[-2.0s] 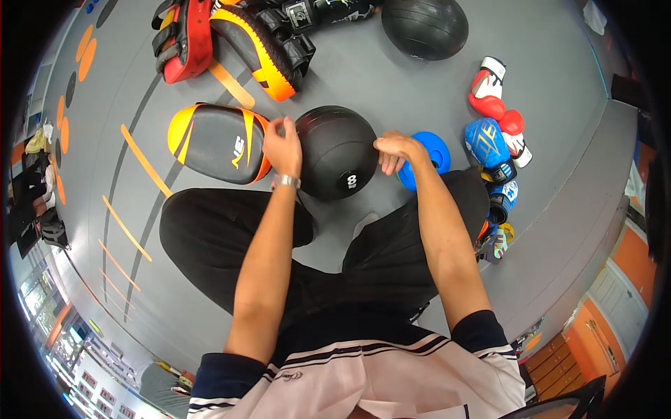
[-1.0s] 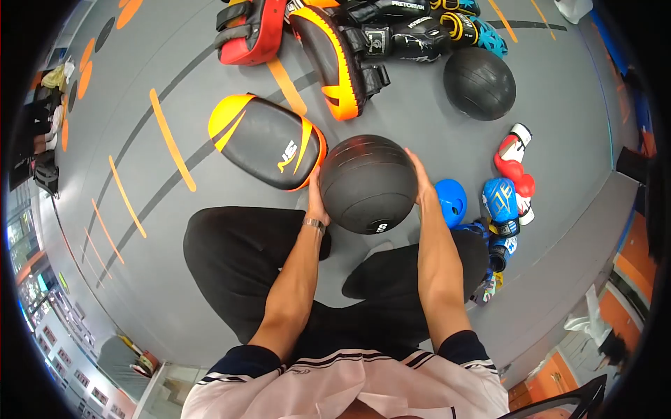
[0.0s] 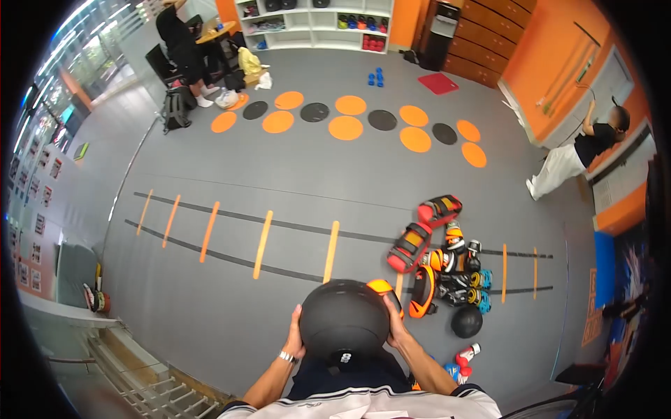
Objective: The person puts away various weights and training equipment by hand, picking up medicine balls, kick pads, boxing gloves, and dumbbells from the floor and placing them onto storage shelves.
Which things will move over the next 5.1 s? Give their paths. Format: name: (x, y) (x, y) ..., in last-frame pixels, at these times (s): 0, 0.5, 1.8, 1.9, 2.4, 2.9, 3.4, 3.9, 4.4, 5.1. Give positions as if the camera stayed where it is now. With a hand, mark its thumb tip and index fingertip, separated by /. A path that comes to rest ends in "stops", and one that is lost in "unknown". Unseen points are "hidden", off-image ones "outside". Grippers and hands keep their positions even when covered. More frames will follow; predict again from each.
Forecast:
black 8 kg medicine ball: (344, 322) (294, 154) (299, 12) (300, 11) (308, 2) outside (328, 3) (337, 2) stops
left hand: (297, 306)/(319, 305) (246, 140)/(267, 143) (281, 6)/(288, 11) (282, 6)/(289, 11) outside/(300, 1) outside outside/(322, 2) outside stops
right hand: (387, 296)/(371, 297) (333, 121)/(319, 137) (315, 1)/(313, 13) (315, 1)/(313, 12) outside/(319, 4) outside outside/(337, 4) outside/(345, 0) stops

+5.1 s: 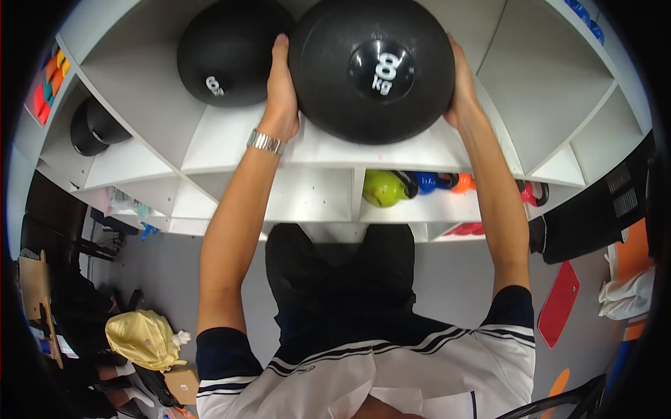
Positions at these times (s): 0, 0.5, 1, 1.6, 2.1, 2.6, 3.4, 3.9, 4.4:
black 8 kg medicine ball: (371, 67) (381, 62) (388, 31) (378, 40) (374, 36) (370, 36) (356, 33) (377, 60) (377, 60)
left hand: (281, 37)/(310, 45) (290, 30)/(322, 35) outside (304, 30)/(319, 38) (337, 46)/(309, 39) (333, 48)/(309, 43) (331, 62)/(306, 62) (282, 207)/(268, 193) outside
right hand: (450, 34)/(418, 44) (462, 45)/(424, 50) outside (442, 14)/(424, 22) (424, 30)/(435, 22) (413, 29)/(437, 23) (401, 36)/(437, 30) (416, 180)/(452, 127) outside

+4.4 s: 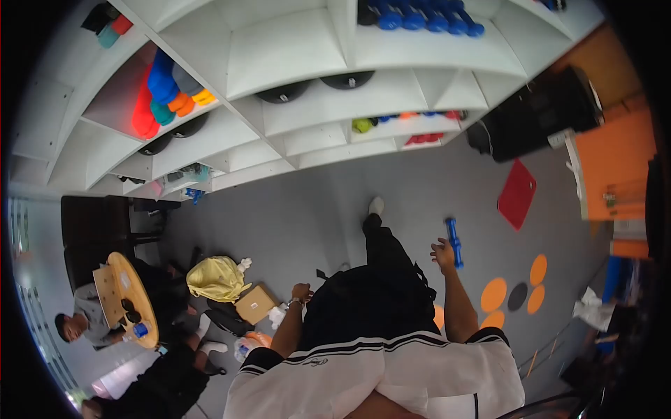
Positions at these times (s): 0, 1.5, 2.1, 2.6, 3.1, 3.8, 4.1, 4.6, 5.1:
left hand: (308, 282)/(309, 285) (429, 376)/(426, 374) outside outside outside outside outside outside (491, 415)/(491, 414)
right hand: (431, 245)/(437, 238) outside outside outside outside outside outside (508, 407)/(512, 405) (498, 411)/(503, 409)

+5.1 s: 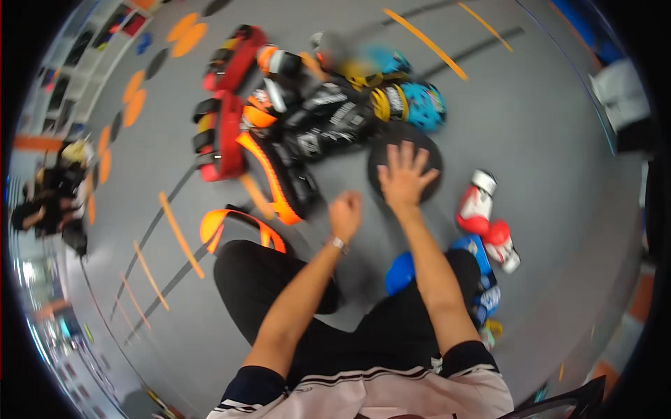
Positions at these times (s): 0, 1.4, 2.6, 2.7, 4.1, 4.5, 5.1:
black 10 kg medicine ball: (405, 166) (357, 235) (373, 228) (372, 228) (362, 238) (353, 259) outside
left hand: (356, 195)/(357, 195) (351, 197)/(345, 202) (338, 201)/(350, 210) (343, 196)/(349, 210) (334, 208)/(347, 216) (300, 217)/(321, 228) unknown
right hand: (384, 168)/(395, 147) (411, 225)/(400, 236) (413, 209)/(405, 202) (405, 209)/(400, 201) (406, 228)/(387, 226) (421, 240)/(393, 241) unknown

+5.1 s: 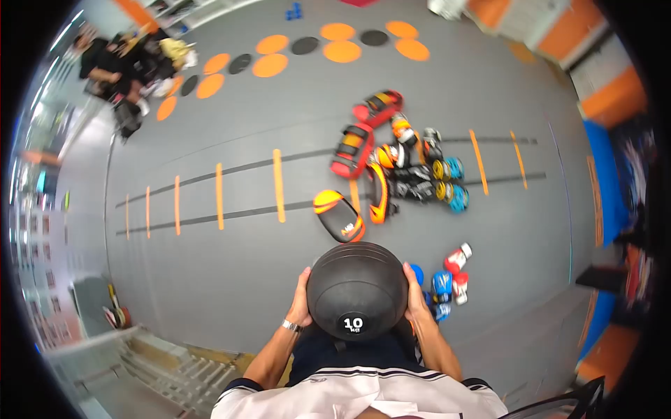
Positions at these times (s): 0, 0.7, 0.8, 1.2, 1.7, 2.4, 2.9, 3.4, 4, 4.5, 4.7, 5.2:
black 10 kg medicine ball: (358, 291) (161, 142) (156, 111) (158, 46) (174, 4) outside outside outside outside outside outside outside
left hand: (307, 267)/(330, 269) (128, 149)/(148, 141) (125, 119)/(144, 113) (135, 58)/(149, 56) (157, 10)/(166, 10) outside outside outside outside outside outside outside/(206, 1)
right hand: (406, 265)/(388, 268) (185, 96)/(190, 104) (181, 71)/(186, 80) (176, 17)/(178, 27) outside outside outside outside outside outside outside outside

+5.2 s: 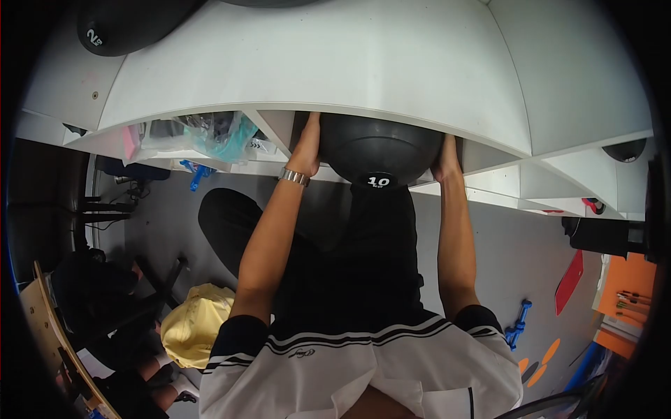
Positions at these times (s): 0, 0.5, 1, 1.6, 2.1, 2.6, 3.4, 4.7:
black 10 kg medicine ball: (380, 149) (379, 150) (380, 116) (386, 93) (387, 107) (391, 91) hidden (576, 286)
left hand: (315, 102)/(330, 111) (318, 100)/(339, 104) (322, 69)/(328, 68) (331, 64)/(326, 65) (336, 90)/(328, 77) (358, 88)/(329, 69) (371, 117)/(360, 101) (533, 343)/(522, 334)
right hand: (447, 120)/(427, 121) (446, 117)/(426, 114) (450, 88)/(438, 81) (446, 69)/(425, 66) (446, 73)/(423, 64) (443, 86)/(416, 72) (426, 118)/(418, 116) outside

